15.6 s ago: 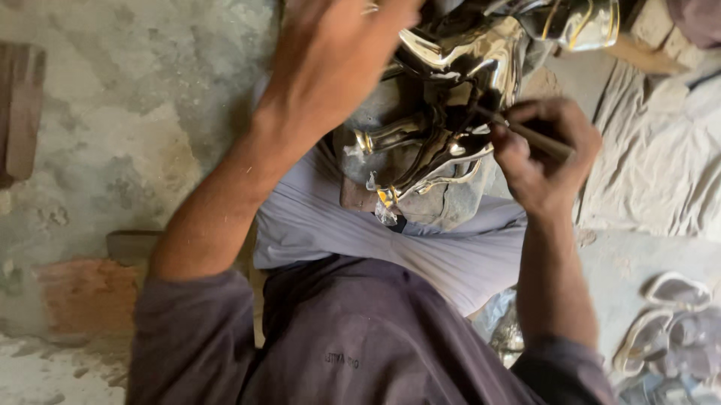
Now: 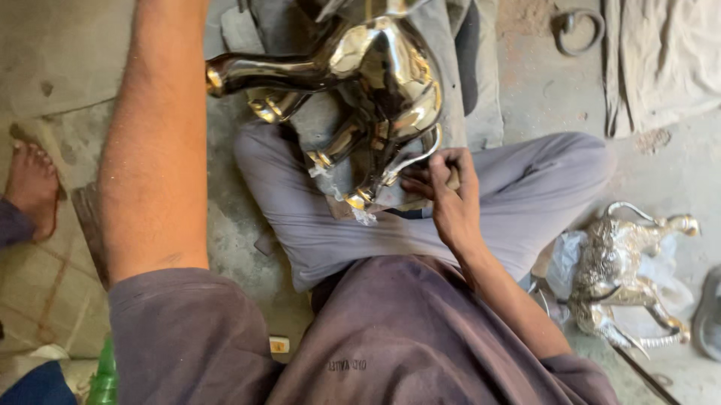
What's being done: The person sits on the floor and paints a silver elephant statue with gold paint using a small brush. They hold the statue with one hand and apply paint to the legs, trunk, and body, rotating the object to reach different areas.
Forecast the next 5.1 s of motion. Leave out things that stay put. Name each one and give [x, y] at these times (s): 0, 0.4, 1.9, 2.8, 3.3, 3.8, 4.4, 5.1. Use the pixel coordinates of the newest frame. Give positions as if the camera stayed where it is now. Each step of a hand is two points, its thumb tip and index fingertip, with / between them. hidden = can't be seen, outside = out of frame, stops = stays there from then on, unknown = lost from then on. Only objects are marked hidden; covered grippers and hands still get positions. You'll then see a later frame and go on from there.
small brush-like tool with brown handle: [442, 178] [530, 136] [432, 153] [439, 176] [439, 212] [441, 226] [444, 159] [433, 145]
right hand: [439, 157]/[436, 159] [512, 102]/[507, 113] [410, 149]/[416, 143] [416, 175]/[419, 172] [418, 203]/[420, 202] [415, 222]/[419, 223] [425, 159]/[425, 156] [406, 140]/[414, 139]

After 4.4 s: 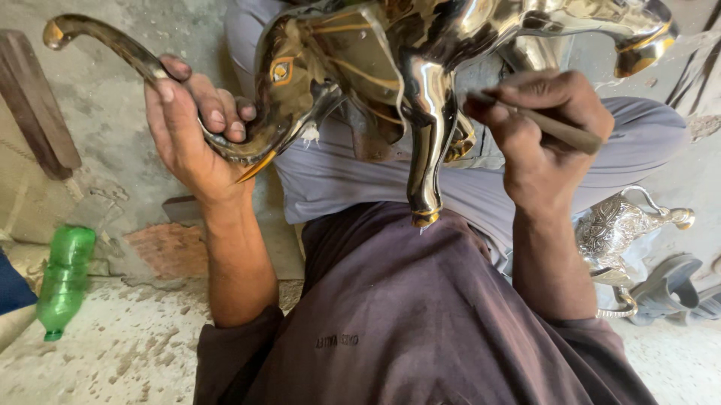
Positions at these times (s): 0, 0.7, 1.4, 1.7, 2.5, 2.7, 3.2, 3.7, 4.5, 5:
shiny metal elephant statue with gold accents: [434, 36] [439, 42] [454, 14] [452, 11] [452, 20] [452, 20] [450, 2] [467, 53] [467, 168] [467, 148]
small brush-like tool with brown handle: [539, 120] [533, 97] [527, 131] [524, 141] [497, 193] [497, 201] outside [717, 162] [679, 97] [706, 82]
left hand: [156, 81]/[189, 78] [171, 80]/[195, 82] [182, 66]/[203, 68] [183, 64]/[205, 63] [180, 67]/[203, 68] [176, 64]/[202, 66] outside outside [84, 35]/outside [121, 2]/outside
right hand: [512, 114]/[511, 109] [499, 82]/[505, 81] [503, 115]/[508, 114] [503, 125]/[503, 120] [470, 178]/[475, 178] [470, 187]/[470, 187] outside [707, 139]/[711, 138] [535, 154]/[544, 101] [562, 97]/[573, 85]

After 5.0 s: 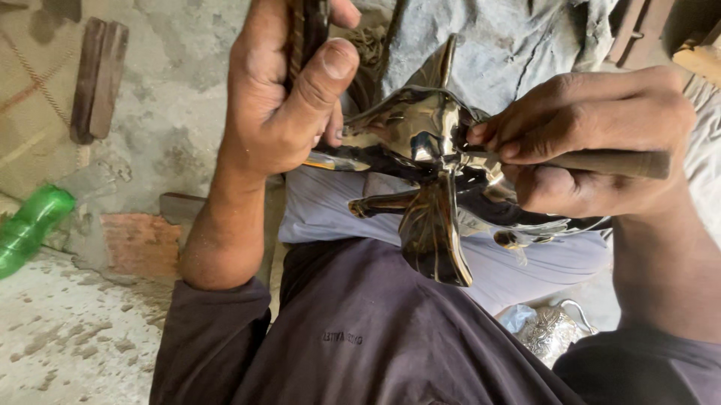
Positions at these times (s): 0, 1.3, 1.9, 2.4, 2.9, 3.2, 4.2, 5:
shiny metal elephant statue with gold accents: [462, 166] [458, 158] [474, 173] [472, 173] [436, 124] [427, 128] [422, 131] [407, 135]
small brush-like tool with brown handle: [569, 161] [549, 238] [492, 249] [488, 274] [483, 202] [453, 176] [453, 194] [442, 200]
left hand: [340, 51]/[338, 24] [341, 50]/[347, 51] [333, 64]/[318, 110] [326, 63]/[317, 107] [273, 45]/[269, 67] [269, 71]/[274, 86] [266, 79]/[269, 97] [265, 83]/[272, 104]
right hand: [511, 153]/[517, 153] [517, 200]/[517, 206] [476, 222]/[497, 233] [466, 234]/[480, 238] [470, 194]/[475, 187] [434, 160]/[441, 157] [427, 171]/[436, 176] [415, 171]/[426, 179]

